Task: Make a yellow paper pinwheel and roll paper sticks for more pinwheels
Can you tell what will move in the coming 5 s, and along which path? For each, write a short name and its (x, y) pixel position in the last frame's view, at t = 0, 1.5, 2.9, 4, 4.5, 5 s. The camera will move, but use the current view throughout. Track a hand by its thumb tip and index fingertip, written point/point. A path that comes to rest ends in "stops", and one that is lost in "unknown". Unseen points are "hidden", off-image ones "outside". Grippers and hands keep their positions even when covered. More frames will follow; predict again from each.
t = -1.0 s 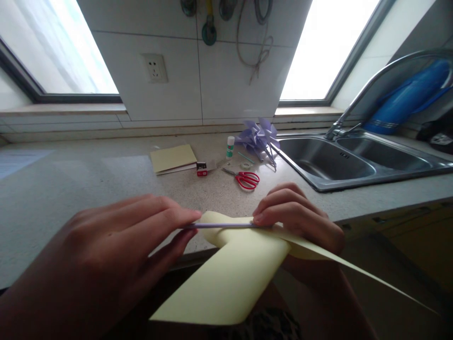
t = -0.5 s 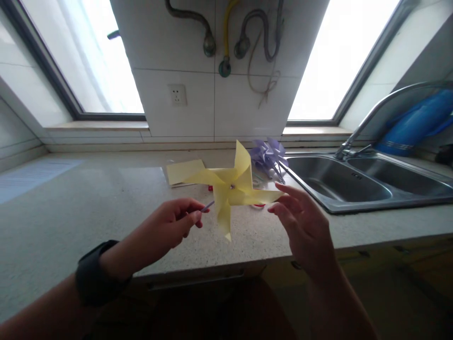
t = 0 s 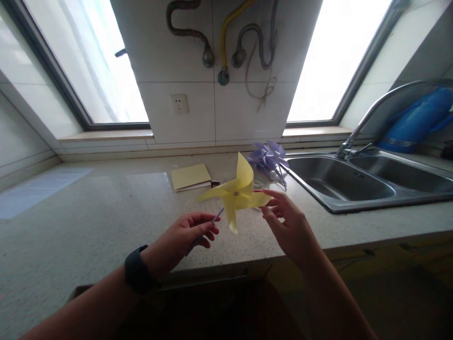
yellow paper pinwheel: (236, 193) (225, 188) (201, 173) (208, 170) (209, 169) (212, 166)
left hand: (217, 224)/(219, 221) (216, 232)/(221, 230) (204, 206)/(202, 211) (140, 204)/(155, 208) unknown
right hand: (262, 208)/(261, 195) (210, 249)/(202, 227) (216, 230)/(214, 229) (219, 226)/(216, 226) stops

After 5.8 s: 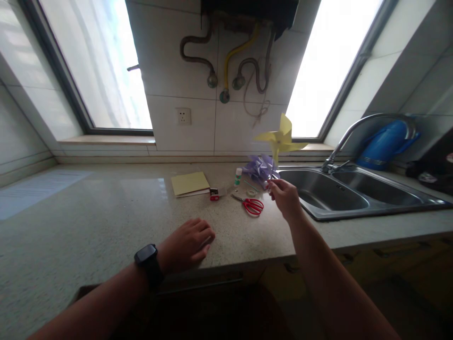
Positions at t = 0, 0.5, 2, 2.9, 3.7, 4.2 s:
yellow paper pinwheel: (281, 140) (287, 162) (277, 169) (291, 182) (292, 182) (275, 175)
right hand: (267, 183)/(266, 183) (280, 190)/(283, 189) (275, 194)/(278, 192) (275, 195)/(278, 193) (274, 194)/(278, 192) (270, 193)/(272, 190)

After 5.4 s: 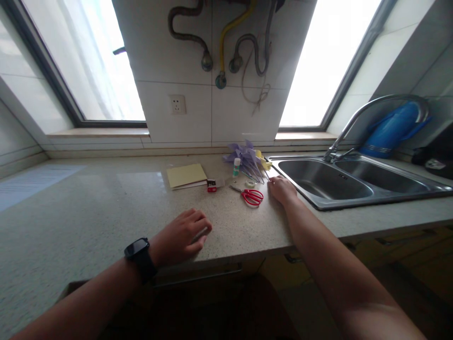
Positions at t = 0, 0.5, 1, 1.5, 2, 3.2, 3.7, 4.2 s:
yellow paper pinwheel: (262, 161) (263, 159) (263, 159) (263, 159) (263, 159) (264, 155) (277, 154) hidden
bunch of purple paper pinwheels: (243, 156) (243, 156) (243, 156) (243, 156) (243, 156) (251, 148) (258, 158) (254, 158)
green and white glue stick: (236, 168) (236, 168) (237, 167) (221, 168) stops
right hand: (267, 183)/(269, 180) (258, 182)/(259, 173) (236, 175)/(238, 171) (221, 176)/(223, 172) (258, 169)/(264, 165) (260, 165)/(265, 162) (272, 172)/(276, 170) unknown

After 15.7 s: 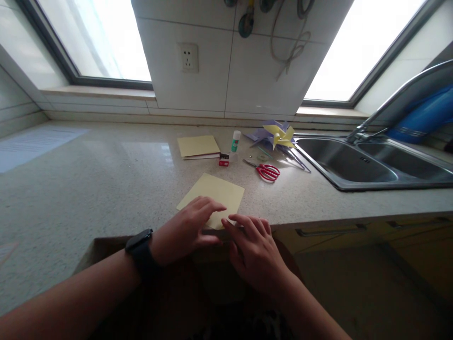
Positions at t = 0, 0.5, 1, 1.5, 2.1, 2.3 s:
left hand: (221, 241)/(227, 211) (217, 240)/(226, 205) (215, 236)/(227, 203) stops
right hand: (234, 240)/(223, 221) (229, 231)/(224, 229) (232, 231)/(229, 230) (229, 230)/(224, 221) (230, 230)/(225, 226) (229, 230)/(226, 227)

